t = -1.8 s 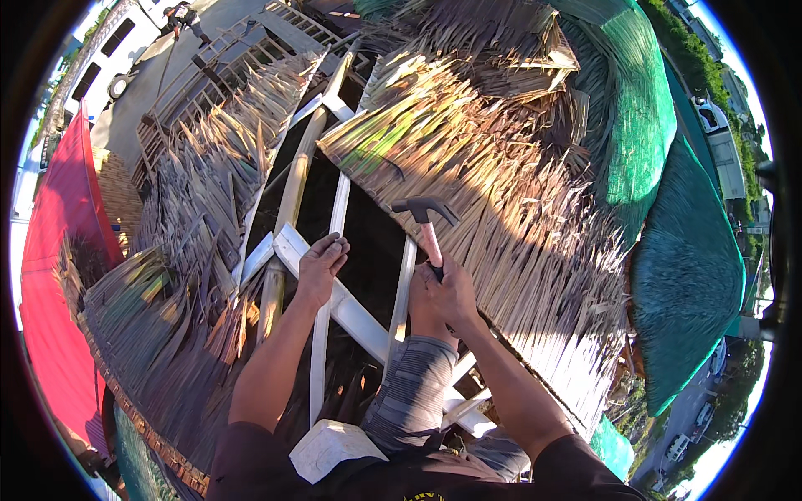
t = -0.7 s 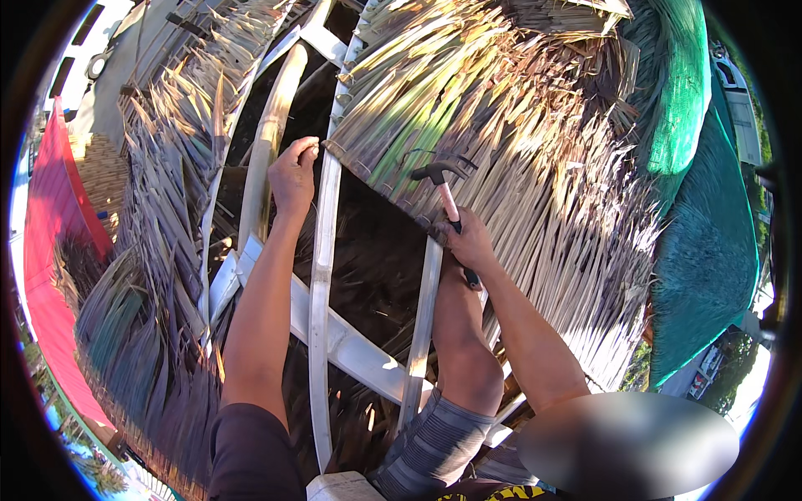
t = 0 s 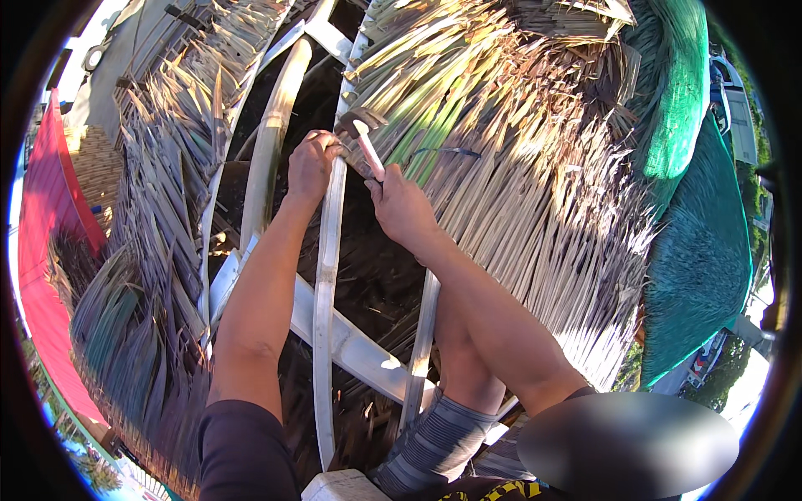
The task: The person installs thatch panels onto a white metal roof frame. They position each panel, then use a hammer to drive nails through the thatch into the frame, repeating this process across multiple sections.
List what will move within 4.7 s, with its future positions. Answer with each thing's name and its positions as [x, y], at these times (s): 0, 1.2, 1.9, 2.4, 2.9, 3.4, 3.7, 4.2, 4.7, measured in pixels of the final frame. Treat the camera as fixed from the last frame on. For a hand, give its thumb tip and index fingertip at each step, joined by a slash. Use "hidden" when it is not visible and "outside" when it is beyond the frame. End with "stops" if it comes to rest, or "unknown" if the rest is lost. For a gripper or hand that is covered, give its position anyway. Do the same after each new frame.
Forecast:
claw hammer: [371, 155] [456, 139] [397, 148] [512, 246] [515, 256] [467, 253] [479, 251] [511, 280] [553, 294]
left hand: [339, 148]/[336, 143] [365, 158]/[329, 132] [369, 173]/[317, 144] [490, 281]/[489, 265] [427, 225]/[425, 218] [427, 227]/[429, 219] [427, 225]/[429, 211] [406, 207]/[394, 197] [403, 204]/[395, 200]
right hand: [369, 177]/[390, 177] [398, 175]/[413, 180] [374, 175]/[392, 173] [491, 269]/[494, 280] [501, 283]/[502, 291] [469, 281]/[481, 281] [477, 281]/[486, 282] [501, 314]/[510, 310] [510, 276]/[518, 268]

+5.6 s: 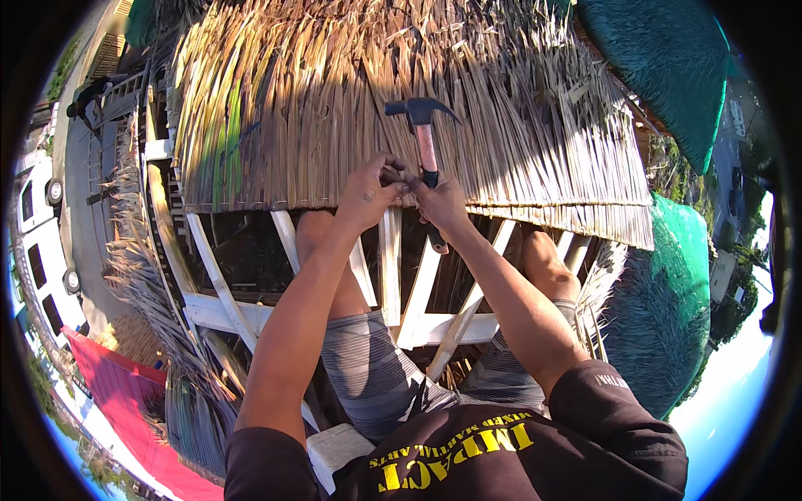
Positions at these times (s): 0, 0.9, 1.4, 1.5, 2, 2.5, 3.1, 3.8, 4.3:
claw hammer: [426, 150] [417, 216] [418, 208] [431, 211] [449, 211] [456, 184] [431, 186] [341, 418] [359, 421]
left hand: [404, 189]/[401, 170] [376, 207]/[370, 202] [383, 213]/[375, 205] [403, 213]/[388, 220] [412, 214]/[415, 221] [411, 219]/[413, 217] [416, 251]/[413, 240] [362, 440]/[358, 441] [386, 479]/[378, 474]
right hand: [406, 176]/[415, 191] [430, 244]/[433, 230] [430, 239]/[436, 232] [439, 239]/[446, 235] [465, 249]/[468, 238] [454, 230]/[458, 223] [439, 222]/[451, 220] [378, 433]/[380, 413] [390, 435]/[398, 414]

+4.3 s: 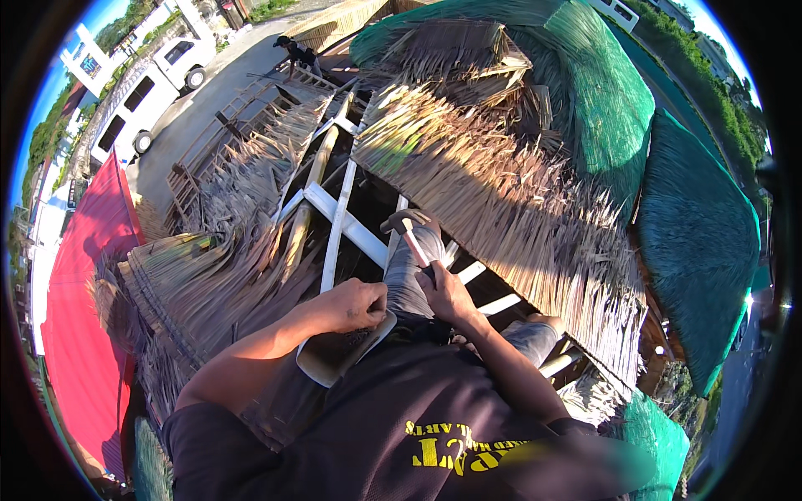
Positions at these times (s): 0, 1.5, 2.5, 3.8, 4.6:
claw hammer: [415, 245] [356, 259] [366, 221] [431, 228] [540, 309]
left hand: [381, 315]/[376, 310] [345, 247]/[342, 244] [344, 244]/[339, 243] [334, 246]/[329, 245] [515, 295]/[513, 292]
right hand: [419, 275]/[431, 270] [368, 294]/[384, 278] [374, 257]/[386, 243] [431, 257]/[439, 253] [535, 322]/[538, 326]

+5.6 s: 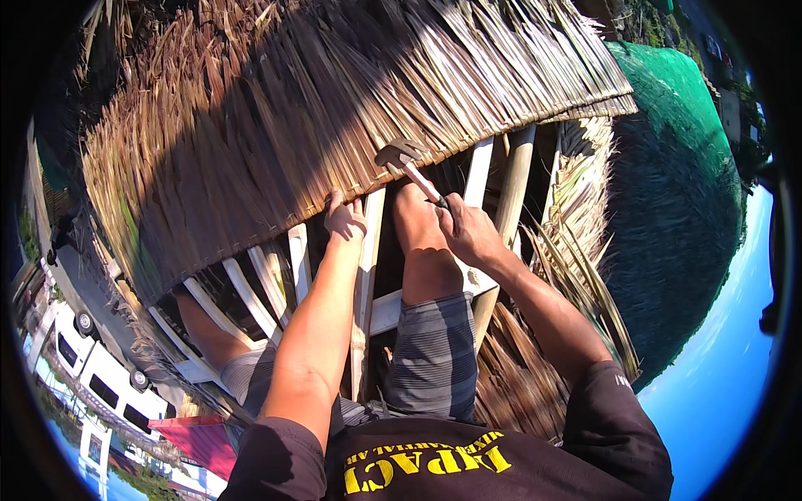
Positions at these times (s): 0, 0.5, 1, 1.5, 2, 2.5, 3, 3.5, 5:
claw hammer: [419, 179] [407, 181] [482, 122] [415, 177] [300, 325] [257, 478] [254, 461] [285, 389] [515, 170]
left hand: [338, 189]/[335, 193] [338, 190]/[334, 191] [340, 188]/[336, 191] [342, 196]/[342, 196] [265, 453]/[266, 442] [305, 447]/[302, 438] [306, 447]/[302, 438] [311, 468]/[308, 459] [470, 157]/[468, 150]
right hand: [440, 210]/[450, 207] [435, 202]/[440, 198] [446, 190]/[450, 181] [432, 210]/[445, 206] [330, 344]/[350, 323] [290, 487]/[287, 465] [291, 475]/[292, 448] [320, 417]/[330, 391] [517, 201]/[524, 189]

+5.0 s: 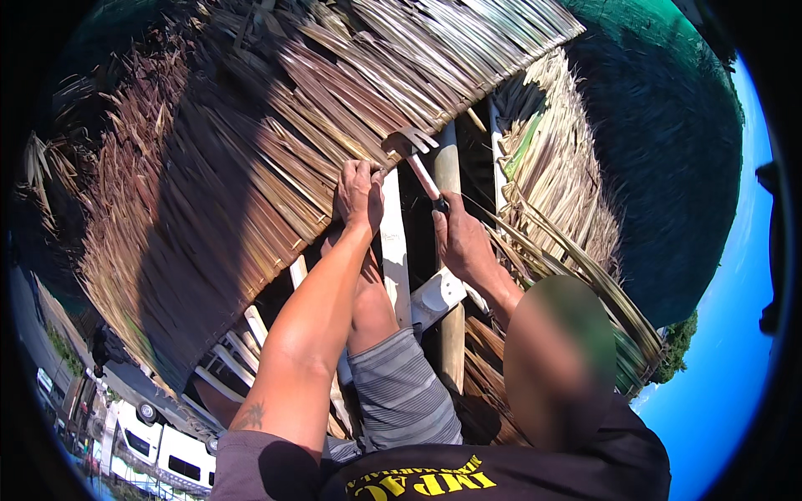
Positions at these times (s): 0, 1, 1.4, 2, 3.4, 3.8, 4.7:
claw hammer: [422, 175] [444, 177] [423, 201] [268, 358] outside outside outside
left hand: [381, 174]/[376, 168] [346, 190]/[345, 189] [355, 227]/[359, 223] unknown
right hand: [436, 211]/[443, 192] [435, 229]/[446, 197] [429, 225]/[439, 209] [300, 377]/[305, 358] outside outside outside

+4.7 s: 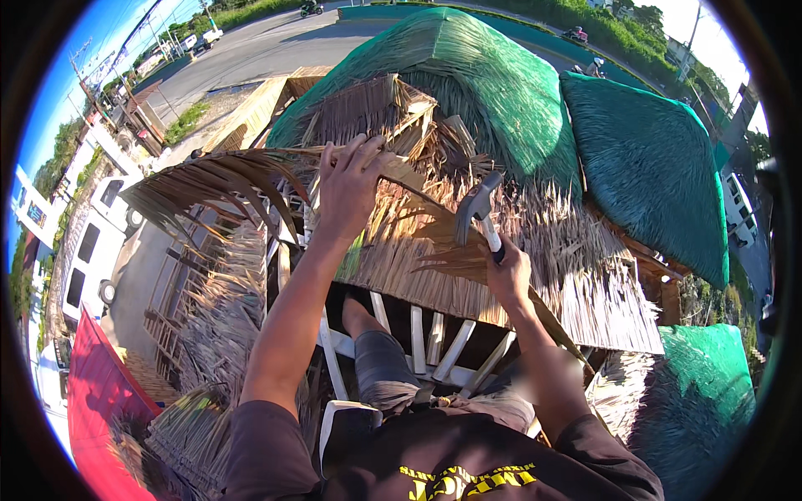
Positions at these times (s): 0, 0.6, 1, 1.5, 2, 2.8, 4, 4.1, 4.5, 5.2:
claw hammer: [489, 229] [518, 89] [563, 195] [501, 325] [497, 316] [359, 361] [362, 281] [370, 277] [462, 311] [478, 316]
palm thatch panel: [407, 207] [453, 79] [519, 161] [488, 293] [485, 302] [468, 286] [468, 286] [468, 286] [448, 279] [441, 279]
left hand: [373, 174]/[384, 155] [478, 249]/[474, 218] [403, 235]/[418, 209] [407, 294]/[424, 279] [395, 314]/[401, 305] [361, 416]/[361, 414] [352, 316]/[354, 313] [360, 313]/[362, 309] [386, 292]/[384, 292] [367, 269]/[365, 271]
right hand: [483, 252]/[489, 238] [490, 101]/[495, 103] [535, 178]/[538, 181] [504, 312]/[501, 316] [477, 315]/[477, 319] [375, 376]/[375, 360] [355, 311]/[357, 310] [362, 301]/[364, 303] [446, 313]/[449, 318] [463, 321]/[463, 324]

